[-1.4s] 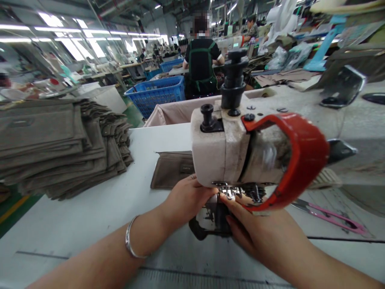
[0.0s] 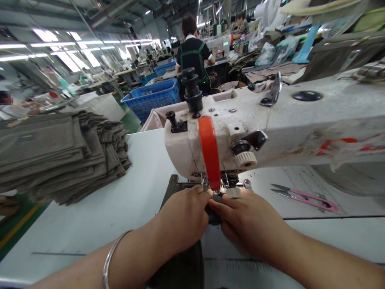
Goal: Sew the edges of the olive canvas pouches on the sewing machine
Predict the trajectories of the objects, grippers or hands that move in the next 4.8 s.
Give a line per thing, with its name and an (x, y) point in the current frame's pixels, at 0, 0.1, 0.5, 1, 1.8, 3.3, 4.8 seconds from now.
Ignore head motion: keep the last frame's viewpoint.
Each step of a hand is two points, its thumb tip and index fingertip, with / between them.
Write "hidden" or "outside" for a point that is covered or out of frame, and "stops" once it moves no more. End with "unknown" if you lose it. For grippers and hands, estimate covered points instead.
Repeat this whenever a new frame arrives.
olive canvas pouch: (183, 233) (185, 234) (185, 232) (188, 227) (189, 237) (194, 237) (193, 234)
left hand: (200, 208)/(212, 209) (203, 209)/(214, 207) (178, 203)/(171, 193) unknown
right hand: (226, 217)/(210, 205) (227, 217)/(214, 209) (223, 211)/(211, 202) (216, 212)/(208, 204) outside/(212, 274) outside outside

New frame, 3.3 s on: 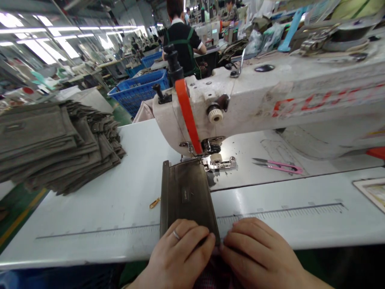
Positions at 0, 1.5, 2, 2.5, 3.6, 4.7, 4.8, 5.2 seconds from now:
olive canvas pouch: (187, 205) (187, 203) (184, 190) (182, 178) (177, 145) (174, 193) stops
left hand: (206, 248)/(217, 239) (208, 239)/(214, 243) unknown
right hand: (232, 260)/(221, 254) (224, 250)/(220, 247) unknown

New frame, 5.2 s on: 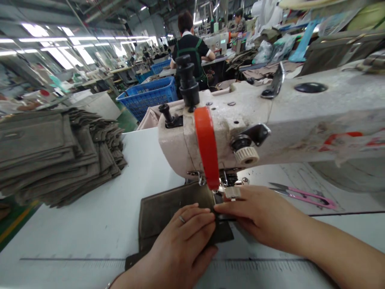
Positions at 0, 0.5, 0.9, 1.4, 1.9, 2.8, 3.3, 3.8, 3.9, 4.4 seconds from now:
olive canvas pouch: (178, 219) (177, 202) (178, 191) (176, 183) (174, 189) (178, 188) (178, 180) (178, 179) (178, 179) (171, 181)
left hand: (215, 248)/(221, 228) (210, 223)/(216, 210) (208, 209)/(213, 197) (204, 202)/(210, 199) (204, 201)/(210, 199) (208, 201)/(214, 203) (206, 191)/(211, 194) (206, 190)/(211, 191) (206, 190)/(211, 190) (202, 190)/(209, 191)
right hand: (233, 212)/(217, 213) (232, 210)/(214, 205) (232, 205)/(215, 197) (227, 199)/(227, 200) (225, 199)/(224, 205) (227, 204)/(214, 207) (226, 193)/(214, 193) (223, 192)/(213, 190) (223, 192)/(215, 191) (219, 192)/(213, 193)

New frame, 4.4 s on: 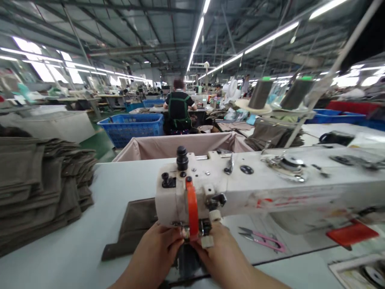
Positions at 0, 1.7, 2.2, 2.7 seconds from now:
olive canvas pouch: (147, 227) hidden (38, 157) (38, 157)

